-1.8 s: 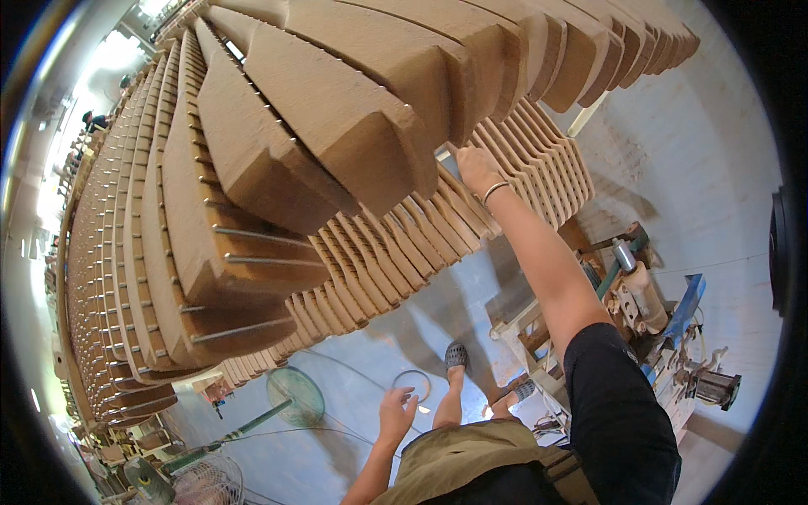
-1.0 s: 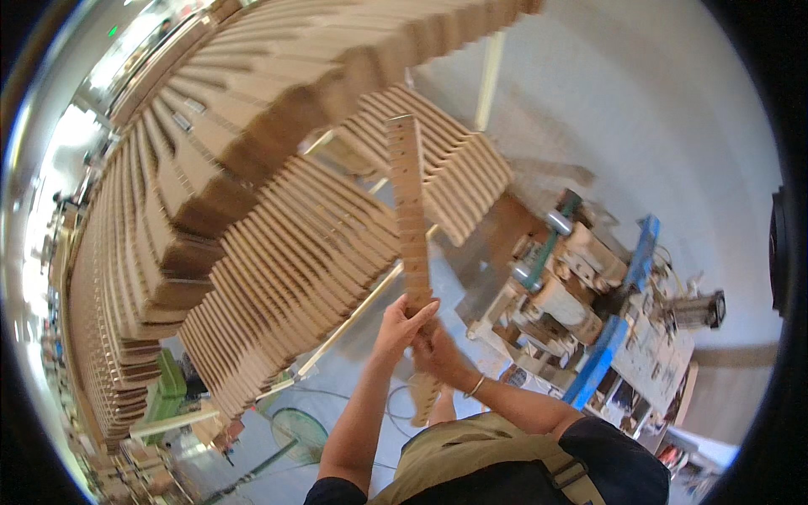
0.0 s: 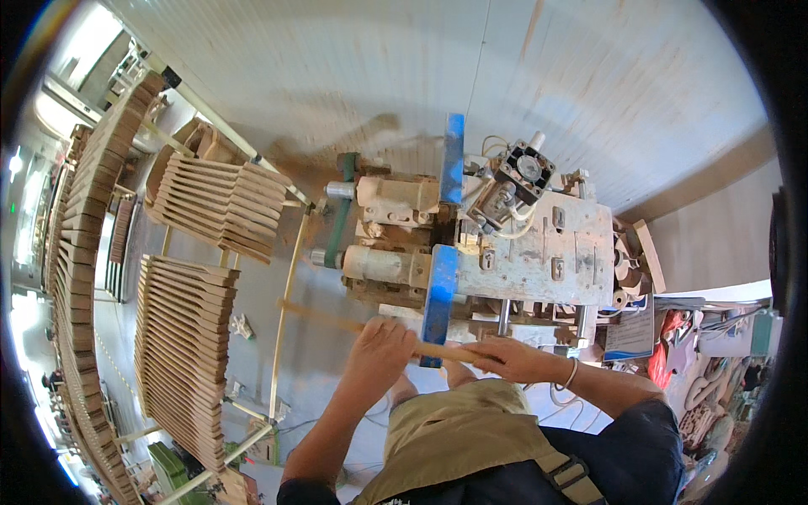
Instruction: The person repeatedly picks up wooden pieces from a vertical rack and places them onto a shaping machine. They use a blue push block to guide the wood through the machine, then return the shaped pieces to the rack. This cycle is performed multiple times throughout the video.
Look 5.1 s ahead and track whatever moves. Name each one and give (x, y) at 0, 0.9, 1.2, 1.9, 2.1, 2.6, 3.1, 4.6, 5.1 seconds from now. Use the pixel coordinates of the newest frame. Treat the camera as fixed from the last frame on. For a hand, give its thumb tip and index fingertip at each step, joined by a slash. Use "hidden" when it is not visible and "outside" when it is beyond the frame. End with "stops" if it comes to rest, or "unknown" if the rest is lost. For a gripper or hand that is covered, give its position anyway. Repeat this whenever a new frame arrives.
wooden guitar neck: (423, 350) (493, 231) (493, 230) (490, 230) (492, 232) (499, 233) (498, 231) (494, 237) (497, 189)
blue push block of the sliding carriage: (439, 303) (439, 303) (439, 303) (439, 303) (439, 303) (441, 283) (439, 283) (444, 280) (449, 226)
left hand: (401, 349)/(405, 344) (451, 315)/(445, 289) (451, 315)/(447, 288) (449, 315)/(446, 289) (451, 316)/(438, 288) (445, 314)/(426, 300) (443, 315)/(423, 300) (449, 318)/(425, 299) (453, 259)/(430, 244)
right hand: (476, 364)/(461, 350) (520, 249)/(514, 233) (517, 246)/(508, 228) (515, 243)/(502, 229) (515, 243)/(503, 229) (513, 242)/(499, 227) (504, 245)/(512, 220) (507, 249)/(506, 229) (505, 196)/(508, 180)

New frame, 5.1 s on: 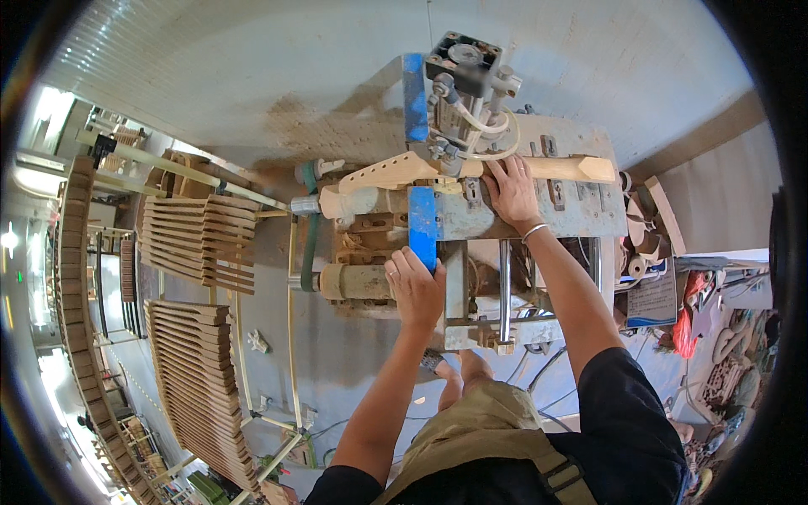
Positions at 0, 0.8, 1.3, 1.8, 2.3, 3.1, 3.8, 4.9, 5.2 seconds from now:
wooden guitar neck: (480, 168) (481, 197) (497, 224) (424, 280) (232, 335) (221, 298) (226, 299) hidden hidden
wooden guitar neck: hidden hidden hidden hidden hidden (216, 268) (214, 273) (319, 396) (354, 412)
blue push block of the sliding carriage: (423, 229) (421, 267) (428, 293) (423, 307) (424, 296) stops
left hand: (437, 263)/(407, 250) (436, 306)/(405, 289) (440, 332)/(409, 317) (441, 338)/(415, 310) (201, 323)/(217, 321) (307, 408)/(306, 405) (310, 402)/(308, 399) (292, 431)/(290, 424) (312, 419)/(313, 410)
right hand: (489, 177)/(490, 157) (486, 213)/(502, 186) (499, 236)/(496, 212) (464, 315)/(462, 283) (298, 378)/(279, 344) (202, 291)/(201, 279) (205, 270)/(204, 267) (294, 425)/(271, 411) (373, 422)/(348, 404)

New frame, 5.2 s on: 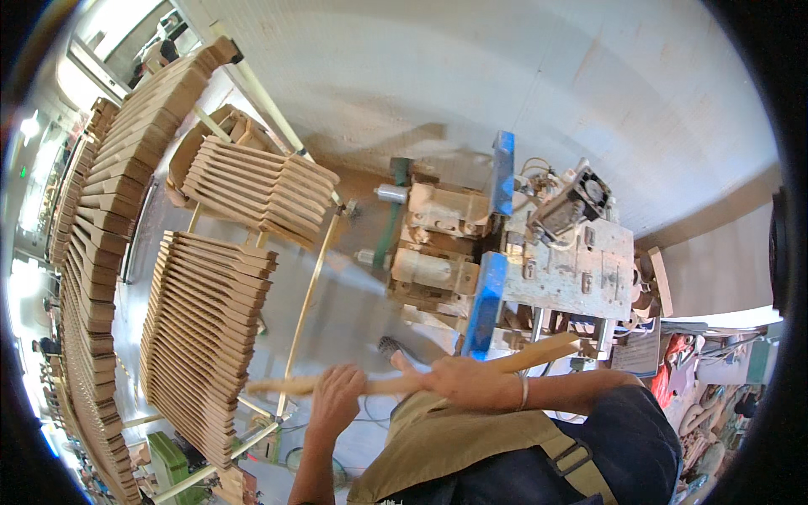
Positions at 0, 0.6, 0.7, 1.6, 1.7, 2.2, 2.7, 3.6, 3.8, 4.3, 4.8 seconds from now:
wooden guitar neck: (407, 384) (520, 266) (525, 263) (526, 246) (527, 247) (526, 246) (533, 249) (537, 246) (534, 254) (529, 297) (528, 290)
blue push block of the sliding carriage: (485, 304) (485, 304) (485, 304) (485, 304) (485, 304) (485, 304) (488, 291) (483, 292) (481, 303) (471, 346) (476, 334)
left hand: (356, 387)/(361, 377) (493, 325)/(489, 300) (492, 327)/(488, 301) (493, 327)/(489, 302) (493, 327)/(489, 302) (490, 326)/(487, 300) (488, 324)/(472, 298) (481, 327)/(465, 301) (478, 337)/(461, 312) (473, 382)/(454, 358) (478, 366)/(459, 342)
right hand: (429, 391)/(407, 372) (562, 284)/(551, 278) (561, 279)/(552, 271) (560, 262)/(552, 244) (560, 262)/(552, 245) (547, 259)/(543, 246) (542, 257)/(538, 244) (537, 258)/(552, 239) (537, 268)/(551, 249) (531, 313)/(548, 290) (528, 306)/(537, 289)

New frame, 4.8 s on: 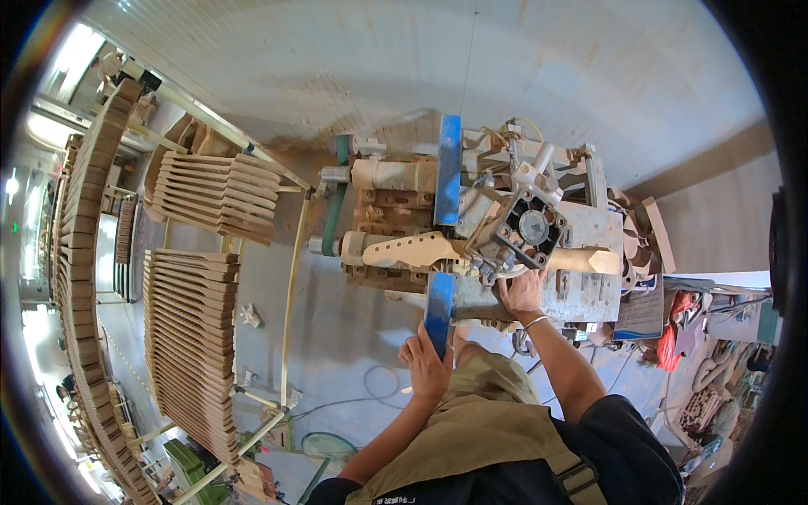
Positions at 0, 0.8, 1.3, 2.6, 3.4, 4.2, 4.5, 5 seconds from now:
wooden guitar neck: (500, 256) (498, 164) (499, 165) (462, 222) (202, 262) (230, 251) (230, 251) hidden
wooden guitar neck: hidden hidden hidden hidden hidden (228, 224) (231, 220) (219, 246)
blue push block of the sliding carriage: (438, 313) (444, 210) (440, 213) (448, 269) (442, 275) stops
left hand: (447, 347)/(421, 324) (454, 244)/(427, 225) (448, 247)/(422, 226) (461, 307)/(429, 287) (235, 312)/(240, 305) (376, 429)/(378, 433) (360, 409)/(364, 410) (340, 406)/(342, 408)
right hand: (500, 276)/(509, 255) (504, 178)/(511, 155) (500, 179)/(509, 155) (498, 257)/(499, 236) (261, 285)/(250, 262) (213, 238)/(217, 234) (217, 217)/(215, 215) (202, 248)/(210, 243)

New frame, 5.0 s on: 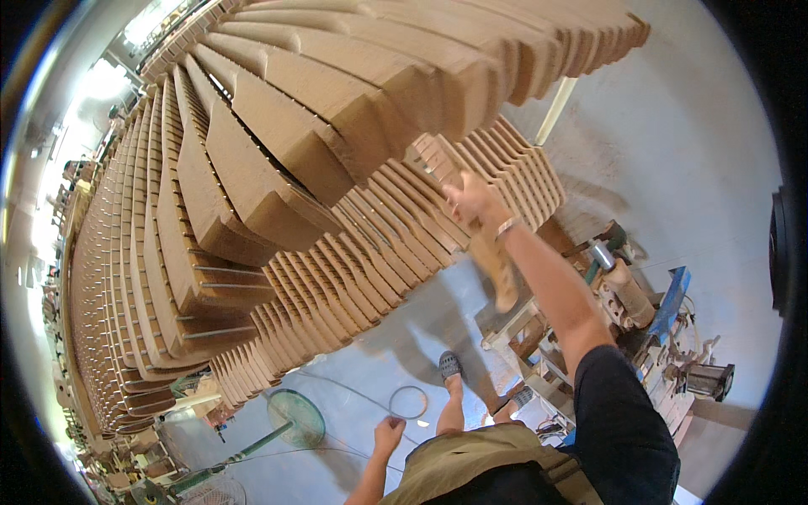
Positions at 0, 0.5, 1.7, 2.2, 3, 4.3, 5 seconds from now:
wooden guitar neck: (465, 206) (463, 271) (637, 384) (646, 375) (648, 374) stops
left hand: (406, 421)/(401, 422) (476, 329)/(471, 325) (589, 423)/(605, 401) (594, 419)/(607, 400) unknown
right hand: (445, 189)/(452, 191) (449, 365)/(452, 353) (644, 411)/(642, 397) (651, 396)/(656, 383) (653, 390)/(658, 375) (651, 388)/(657, 371) (647, 389)/(663, 380)

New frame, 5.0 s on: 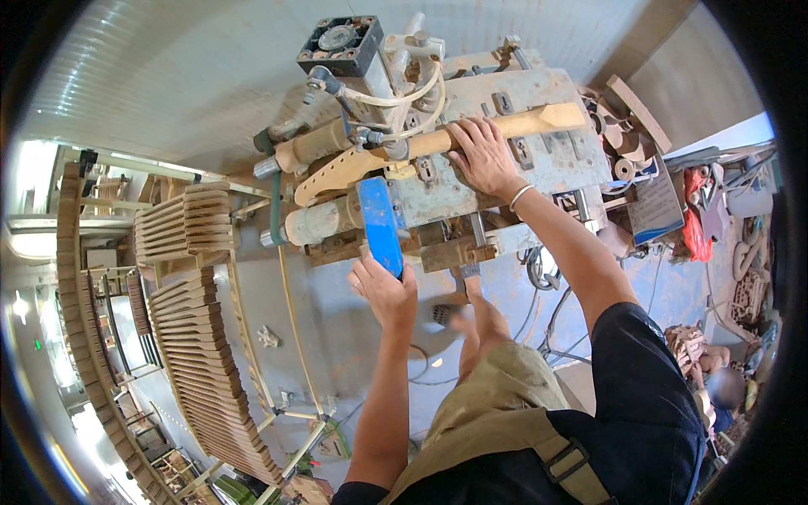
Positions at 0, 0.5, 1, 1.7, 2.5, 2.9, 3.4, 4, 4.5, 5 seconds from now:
wooden guitar neck: (437, 141) (452, 188) (451, 190) (417, 96) (421, 98) (435, 141) (438, 154) (279, 267) (172, 271) (211, 272)
blue push block of the sliding carriage: (380, 227) (396, 276) (401, 276) (369, 163) (370, 170) (386, 225) (390, 228) (318, 235) stops
left hand: (405, 265)/(373, 252) (418, 310)/(385, 300) (428, 311)/(393, 296) (394, 198)/(357, 188) (398, 207)/(361, 194) (412, 263)/(375, 246) (420, 270)/(380, 255) (283, 273)/(296, 258) (232, 334)/(229, 331) (349, 403)/(351, 405)
right hand: (454, 153)/(452, 125) (472, 198)/(467, 167) (478, 196)/(471, 167) (443, 98)/(432, 78) (444, 104)/(441, 81) (459, 147)/(455, 119) (467, 164)/(462, 142) (338, 303)/(348, 300) (190, 272)/(181, 259) (193, 268)/(195, 264)

